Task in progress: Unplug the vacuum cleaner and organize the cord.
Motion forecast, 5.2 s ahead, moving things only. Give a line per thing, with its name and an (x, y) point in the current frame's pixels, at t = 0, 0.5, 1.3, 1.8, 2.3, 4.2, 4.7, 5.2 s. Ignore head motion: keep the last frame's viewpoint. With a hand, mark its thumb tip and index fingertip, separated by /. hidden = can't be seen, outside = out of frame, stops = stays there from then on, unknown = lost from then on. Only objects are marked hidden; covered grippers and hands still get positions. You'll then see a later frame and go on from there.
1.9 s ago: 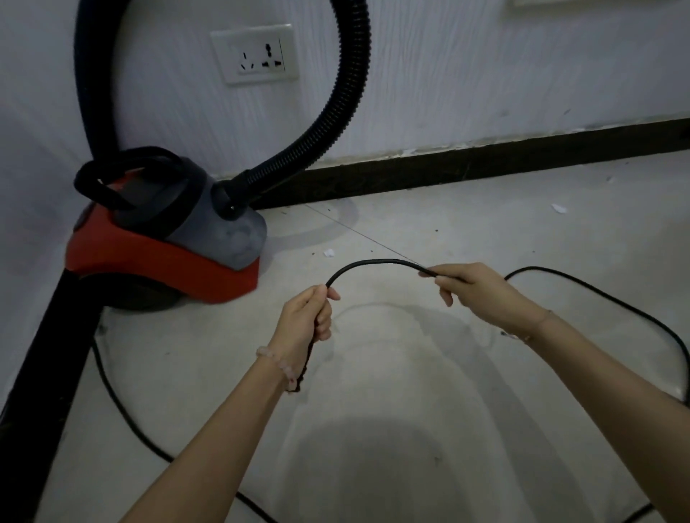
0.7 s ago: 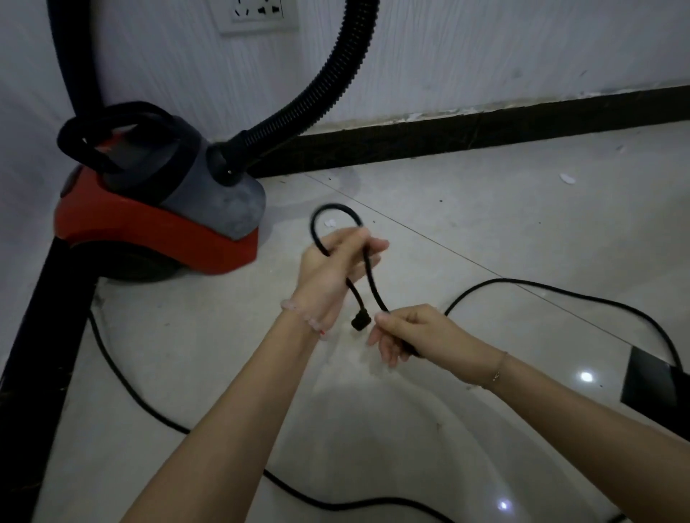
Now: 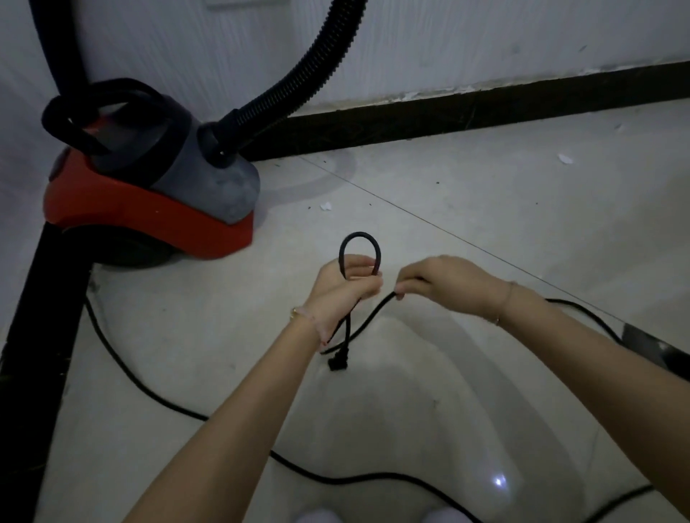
black vacuum power cord with plug: (364, 321) (330, 312) (324, 284) (337, 306) (351, 298) (309, 246) (287, 239) (331, 299)
left hand: (381, 283)/(376, 266) (351, 254)/(341, 266) (303, 218)/(303, 221) (370, 264)/(372, 254) (397, 284)/(400, 277) (282, 204)/(282, 208) (253, 205)/(253, 208) (357, 253)/(357, 255)
right hand: (391, 281)/(394, 292) (425, 264)/(425, 271) (372, 323)/(374, 340) (410, 310)/(406, 311) (395, 287)/(393, 278) (401, 328)/(383, 330) (386, 374)/(362, 372) (407, 301)/(396, 291)

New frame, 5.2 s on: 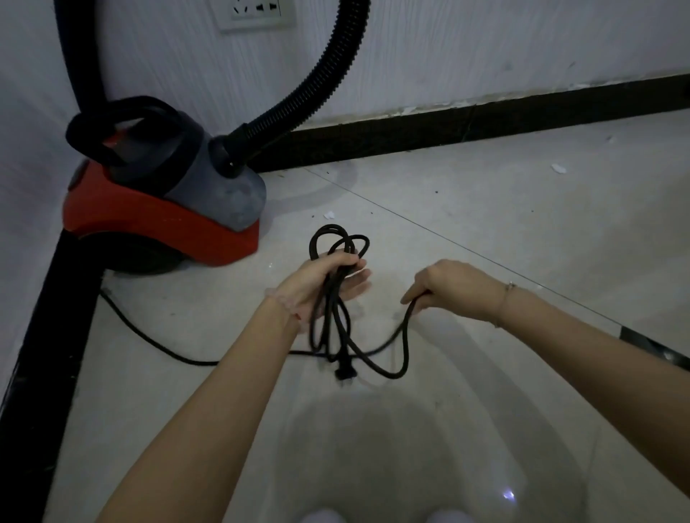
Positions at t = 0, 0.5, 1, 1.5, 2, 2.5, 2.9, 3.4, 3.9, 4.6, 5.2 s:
black vacuum power cord with plug: (334, 302) (375, 311) (277, 301) (160, 331) (137, 302) (109, 291) (153, 286) (214, 223) (199, 320) (190, 286) (145, 279)
left hand: (359, 258)/(359, 259) (400, 290)/(391, 269) (295, 268)/(299, 264) (181, 274)/(193, 266) (121, 256)/(127, 256) (96, 248)/(75, 251) (168, 251)/(164, 242) (218, 339)/(226, 356) (139, 305)/(173, 295) (97, 318)/(97, 305) (120, 343)/(124, 326)
right hand: (408, 303)/(397, 295) (392, 283)/(407, 263) (362, 265)/(362, 264) (187, 216)/(194, 171) (155, 237)/(148, 247) (103, 287)/(109, 296) (121, 318)/(104, 300) (177, 206)/(200, 217) (176, 337)/(160, 322) (149, 299)/(159, 294) (146, 284)/(149, 263)

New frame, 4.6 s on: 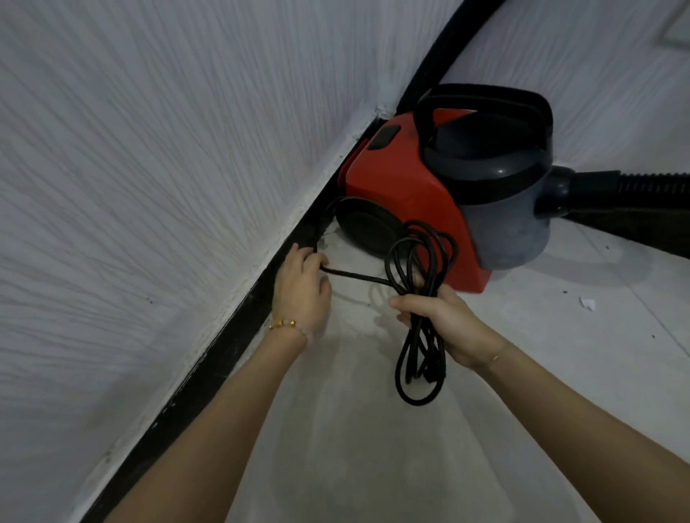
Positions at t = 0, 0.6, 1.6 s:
black vacuum power cord with plug: (423, 307) (367, 258) (386, 291)
left hand: (320, 276)/(323, 262) (318, 304)/(325, 287) (363, 307)/(352, 276)
right hand: (388, 301)/(410, 311) (366, 265)/(377, 244) (408, 317)/(405, 282)

